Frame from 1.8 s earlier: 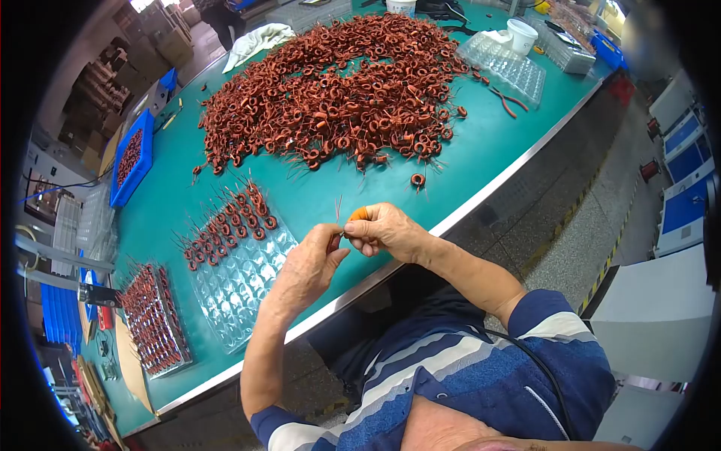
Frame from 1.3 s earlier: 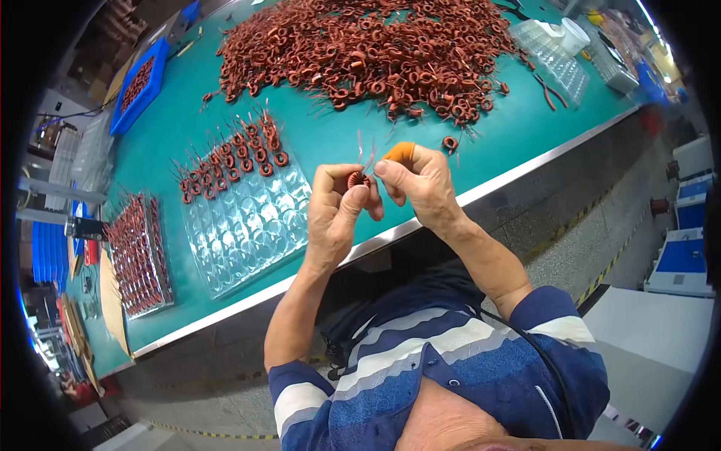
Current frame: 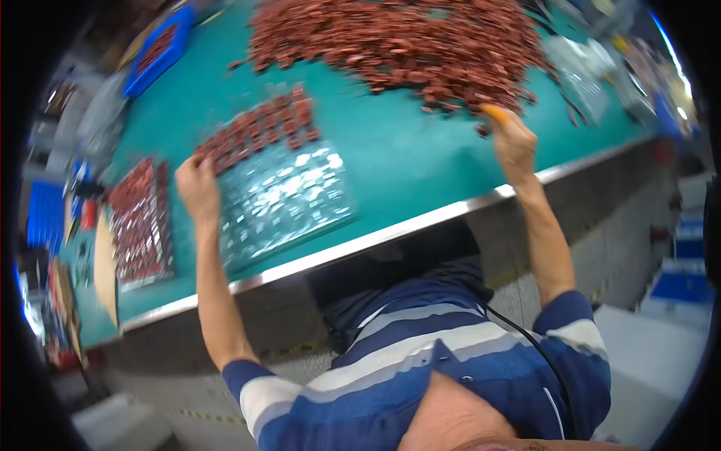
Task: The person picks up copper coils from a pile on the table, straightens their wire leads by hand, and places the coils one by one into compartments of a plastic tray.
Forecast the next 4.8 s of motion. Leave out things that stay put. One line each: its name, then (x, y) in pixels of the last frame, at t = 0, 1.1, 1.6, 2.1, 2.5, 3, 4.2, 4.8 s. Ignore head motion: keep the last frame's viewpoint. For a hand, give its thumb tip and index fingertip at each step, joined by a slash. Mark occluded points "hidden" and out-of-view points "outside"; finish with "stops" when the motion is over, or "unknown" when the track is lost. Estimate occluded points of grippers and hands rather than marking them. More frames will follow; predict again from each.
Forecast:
copper coil with wire leads: (482, 130) (377, 155) (359, 157) (356, 170) (366, 192) (367, 173) (391, 178) (358, 187)
left hand: (209, 160)/(203, 156) (389, 159)/(388, 142) (371, 151)/(375, 152) (370, 172)/(369, 161) (377, 189)/(379, 180) (376, 173)/(368, 158) (396, 186)/(395, 165) (374, 179)/(376, 172)
right hand: (493, 118)/(486, 106) (412, 150)/(417, 143) (400, 139)/(394, 141) (395, 151)/(389, 160) (394, 157)/(387, 166) (401, 166)/(393, 177) (415, 160)/(409, 172) (389, 158)/(380, 158)

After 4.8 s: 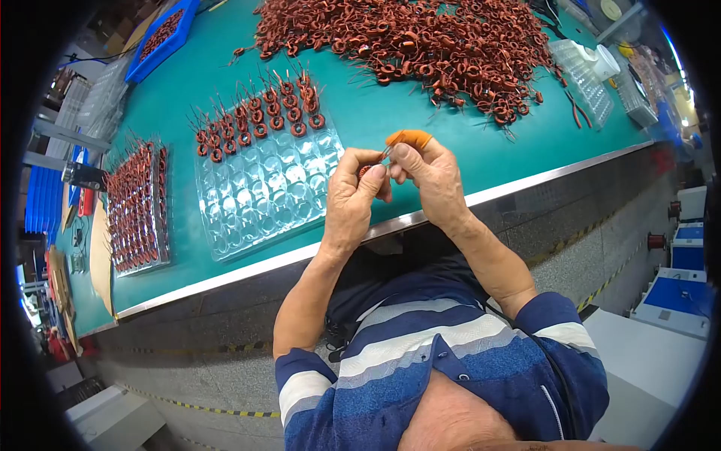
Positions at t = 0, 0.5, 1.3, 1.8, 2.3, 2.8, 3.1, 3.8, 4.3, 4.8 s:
copper coil with wire leads: (367, 173) (295, 174) (194, 166) (207, 161) stops
copper coil with wire leads: hidden hidden (451, 100) (420, 108) (392, 154) (384, 158) (370, 150) (386, 150) (365, 154) (374, 158)
left hand: (382, 166)/(385, 159) (316, 162)/(313, 150) (197, 159)/(195, 159) (366, 128)/(355, 107) (400, 164)/(400, 153) (390, 157)/(405, 146) (380, 141)/(393, 141) (387, 134)/(402, 143) (382, 153)/(379, 139) (389, 160)/(389, 144)
right hand: (399, 146)/(389, 146) (398, 128)/(392, 129) (446, 105)/(456, 91) (430, 99)/(427, 90) (407, 128)/(400, 126) (405, 144)/(407, 137) (401, 155)/(410, 147) (433, 123)/(422, 126) (440, 129)/(416, 128) (418, 138)/(400, 149)

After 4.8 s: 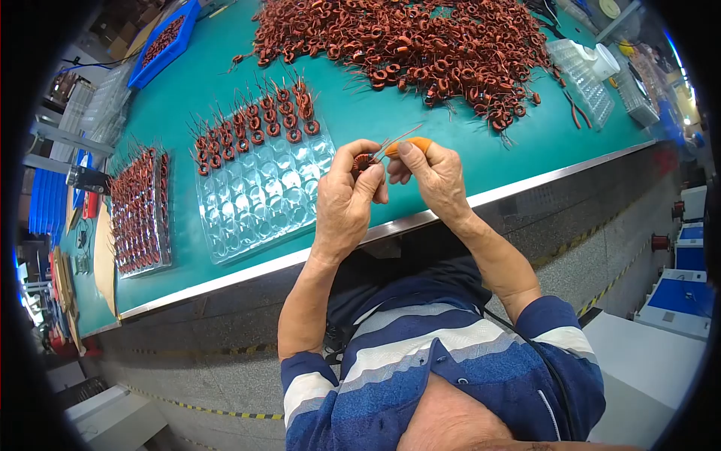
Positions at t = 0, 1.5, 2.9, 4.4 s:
copper coil with wire leads: (363, 163) (369, 181) (372, 177) (370, 183)
left hand: (377, 165)/(377, 150) (380, 180)/(385, 170) (385, 174)/(391, 165) (383, 177)/(389, 174)

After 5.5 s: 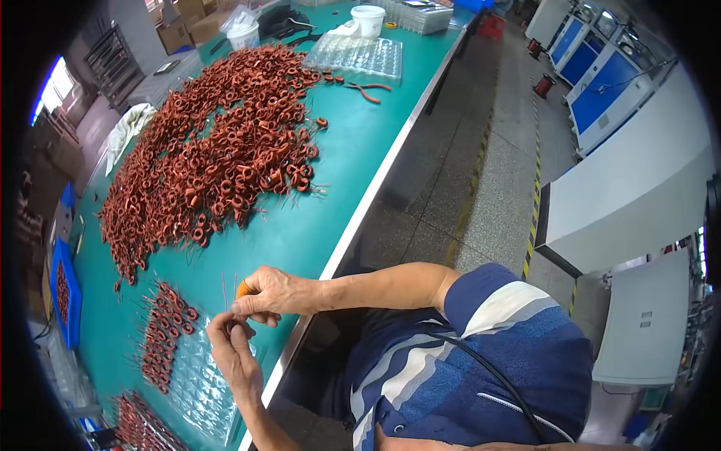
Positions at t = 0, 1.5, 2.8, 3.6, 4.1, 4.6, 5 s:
copper coil with wire leads: (235, 324) (231, 351) (272, 315) (176, 343) stops
copper coil with wire leads: hidden hidden hidden hidden hidden (190, 256) (189, 294)
left hand: (237, 324)/(234, 316) (233, 354)/(226, 337) (269, 335)/(250, 323) (236, 348)/(233, 342) (239, 346)/(234, 340) (251, 348)/(242, 337) (205, 314)/(199, 307)
right hand: (235, 306)/(247, 316) (238, 332)/(244, 320) (264, 298)/(263, 294) (167, 340)/(158, 323) (188, 254)/(169, 243) (199, 244)/(195, 243) (195, 259)/(186, 253)

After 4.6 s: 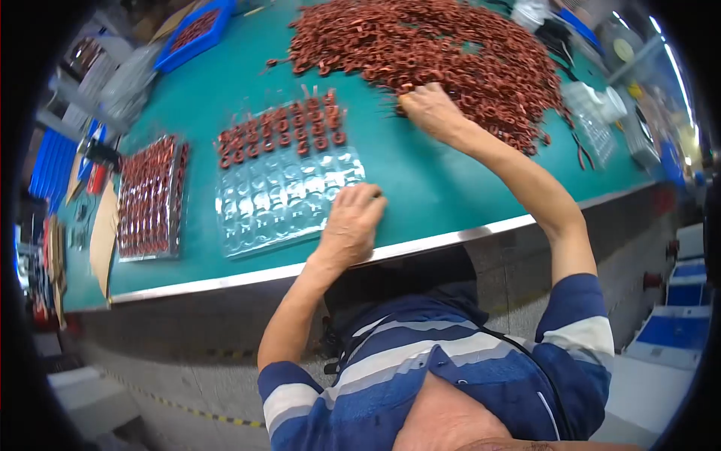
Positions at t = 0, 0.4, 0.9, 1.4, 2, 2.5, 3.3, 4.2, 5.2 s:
copper coil with wire leads: (401, 109) (388, 131) (389, 141) (400, 154) (460, 176) (437, 189) (434, 211) (449, 199) (447, 197)
left hand: (376, 218)/(382, 203) (382, 157)/(382, 147) (389, 157)/(390, 153) (390, 157)/(391, 155) (453, 160)/(450, 158) (418, 176)/(422, 179) (426, 194)/(427, 197) (443, 193)/(441, 186) (443, 198)/(441, 188)
right hand: (411, 110)/(408, 106) (414, 116)/(411, 105) (387, 151)/(389, 143) (396, 158)/(403, 156) (448, 183)/(448, 170) (442, 187)/(443, 171) (431, 199)/(430, 190) (469, 192)/(466, 190) (461, 193)/(463, 191)

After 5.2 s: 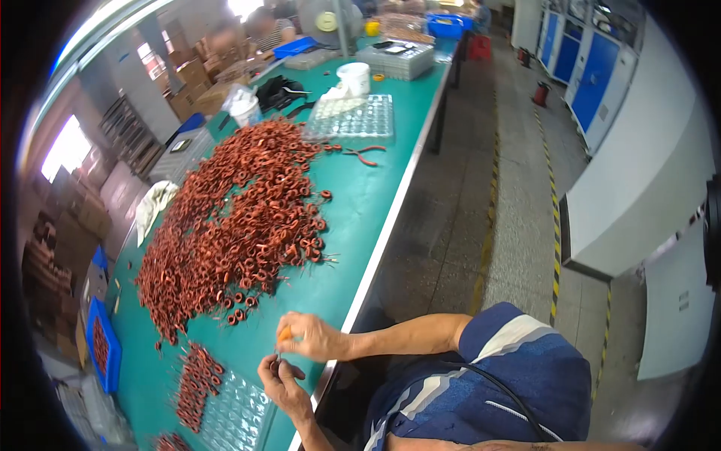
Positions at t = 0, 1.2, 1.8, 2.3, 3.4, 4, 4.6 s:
copper coil with wire leads: (276, 366) (279, 375) (299, 379) (303, 389) (294, 382) (274, 393) (284, 391)
left hand: (281, 363)/(277, 355) (284, 373)/(276, 361) (280, 365)/(303, 366) (286, 375)/(304, 376) (293, 384)/(293, 376) (275, 391)/(266, 384) (296, 401)/(282, 393)
right hand: (281, 352)/(286, 345) (290, 349)/(293, 355) (290, 352)/(281, 345) (295, 380)/(297, 377) (289, 361)/(283, 355) (276, 383)/(280, 382) (280, 381)/(289, 384)

